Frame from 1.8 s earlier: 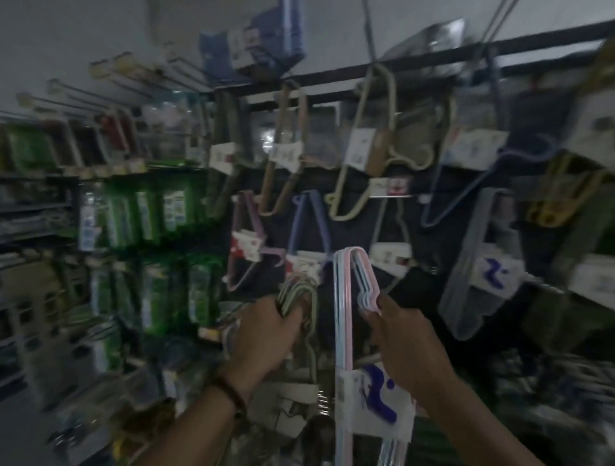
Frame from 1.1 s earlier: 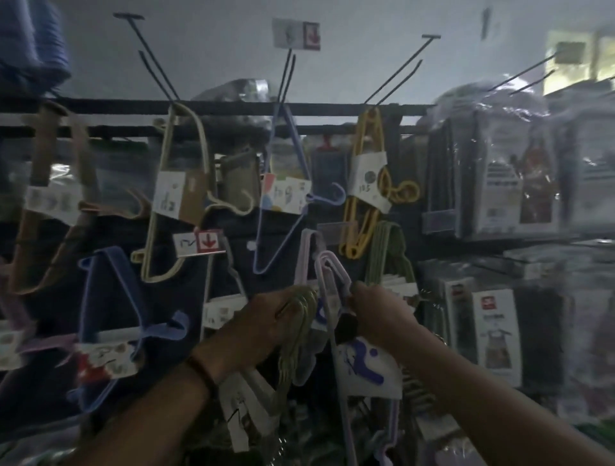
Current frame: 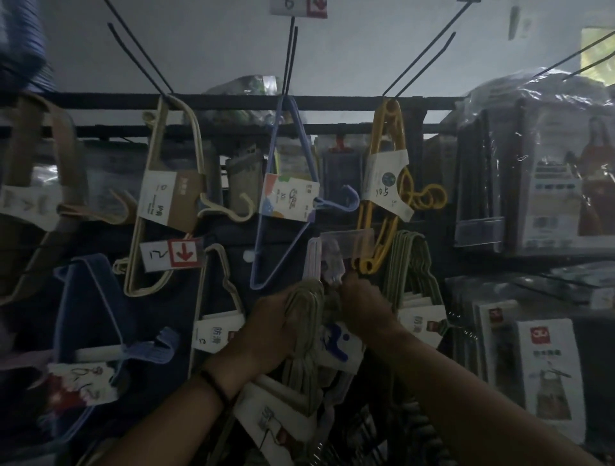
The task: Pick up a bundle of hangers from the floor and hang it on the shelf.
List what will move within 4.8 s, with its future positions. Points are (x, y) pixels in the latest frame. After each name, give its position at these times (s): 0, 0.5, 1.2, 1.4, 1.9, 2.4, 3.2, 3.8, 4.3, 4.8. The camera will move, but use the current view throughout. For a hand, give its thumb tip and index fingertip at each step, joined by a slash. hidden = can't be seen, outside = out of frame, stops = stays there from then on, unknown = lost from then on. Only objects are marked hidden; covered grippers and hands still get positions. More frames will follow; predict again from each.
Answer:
olive green wire hanger bundle: (283, 404) (328, 413) (481, 369) (495, 357) (503, 344) (516, 356) (447, 319) (446, 348) hidden hidden
left hand: (301, 305)/(308, 287) (337, 313)/(347, 309) (471, 341)/(448, 284) (475, 342)/(452, 291) (481, 340)/(462, 286) (503, 349)/(480, 290) (441, 321)/(420, 280) outside unknown
right hand: (339, 298)/(338, 289) (358, 310)/(361, 318) (458, 314)/(470, 304) (469, 300)/(474, 288) (472, 285)/(478, 273) (474, 292)/(490, 299) (426, 281)/(439, 272) outside unknown

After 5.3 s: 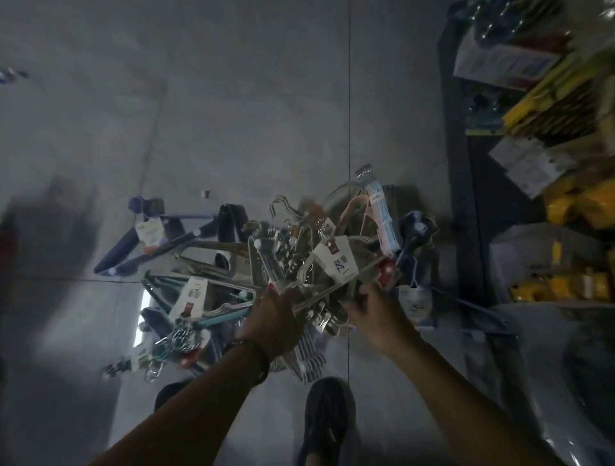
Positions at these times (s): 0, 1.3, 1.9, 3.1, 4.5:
pink and blue hanger bundle: (382, 223) (317, 239) (341, 226) (300, 275) hidden
beige wire hanger bundle: (334, 261) hidden (301, 257) hidden hidden
left hand: (301, 306)/(304, 297) (324, 244)/(330, 244) (263, 224)/(288, 240) (294, 290)/(299, 288) unknown
right hand: (346, 302)/(353, 291) (329, 298)/(328, 300) (422, 266)/(393, 276) (289, 254)/(312, 238) unknown

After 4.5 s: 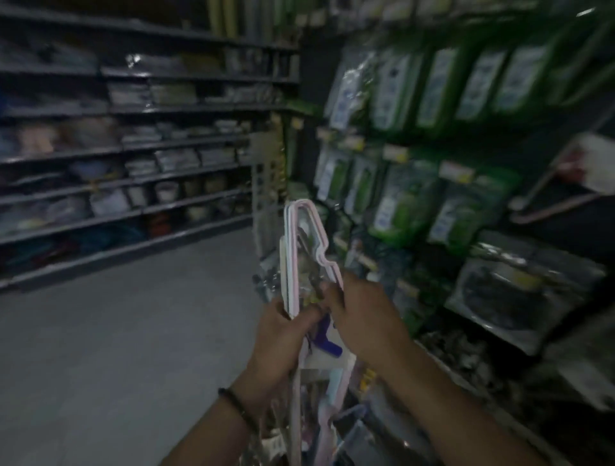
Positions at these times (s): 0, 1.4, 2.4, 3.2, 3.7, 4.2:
beige wire hanger bundle: (291, 370) hidden hidden hidden outside hidden

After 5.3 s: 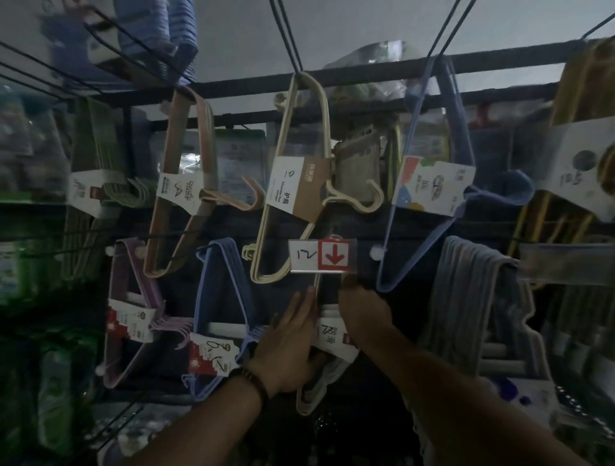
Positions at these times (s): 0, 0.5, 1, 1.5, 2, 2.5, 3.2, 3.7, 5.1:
left hand: (329, 352)/(320, 291) (241, 455)/(243, 436) unknown

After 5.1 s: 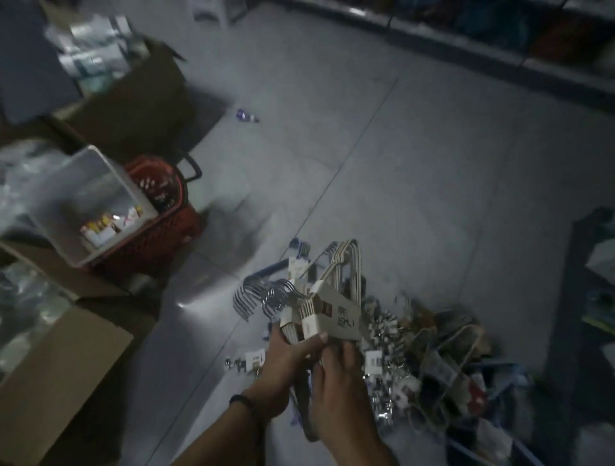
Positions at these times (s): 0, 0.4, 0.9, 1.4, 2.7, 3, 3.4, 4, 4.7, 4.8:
gray hanger bundle with red and white label: (293, 322) (365, 272) hidden hidden hidden hidden hidden hidden hidden hidden
beige wire hanger bundle: (332, 312) (422, 259) outside hidden hidden hidden hidden hidden hidden hidden
left hand: (328, 335)/(308, 320) (502, 317)/(470, 272) unknown
right hand: (317, 359)/(319, 331) outside unknown

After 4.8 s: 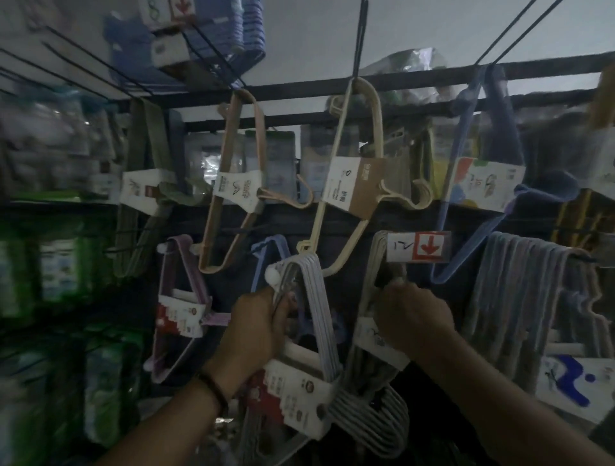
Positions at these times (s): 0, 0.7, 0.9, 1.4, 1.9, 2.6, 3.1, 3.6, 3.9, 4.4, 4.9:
gray hanger bundle with red and white label: (293, 384) (114, 381) (95, 358) (152, 324) (143, 315) hidden hidden hidden hidden hidden hidden
left hand: (287, 293)/(289, 312) (85, 321)/(81, 301) (85, 369)/(50, 321) (139, 351)/(139, 305) (105, 392)/(110, 386) unknown
right hand: (373, 298)/(383, 294) (145, 330)/(146, 300) (134, 317)/(135, 294) (173, 299)/(185, 265) (150, 321)/(171, 294) outside unknown

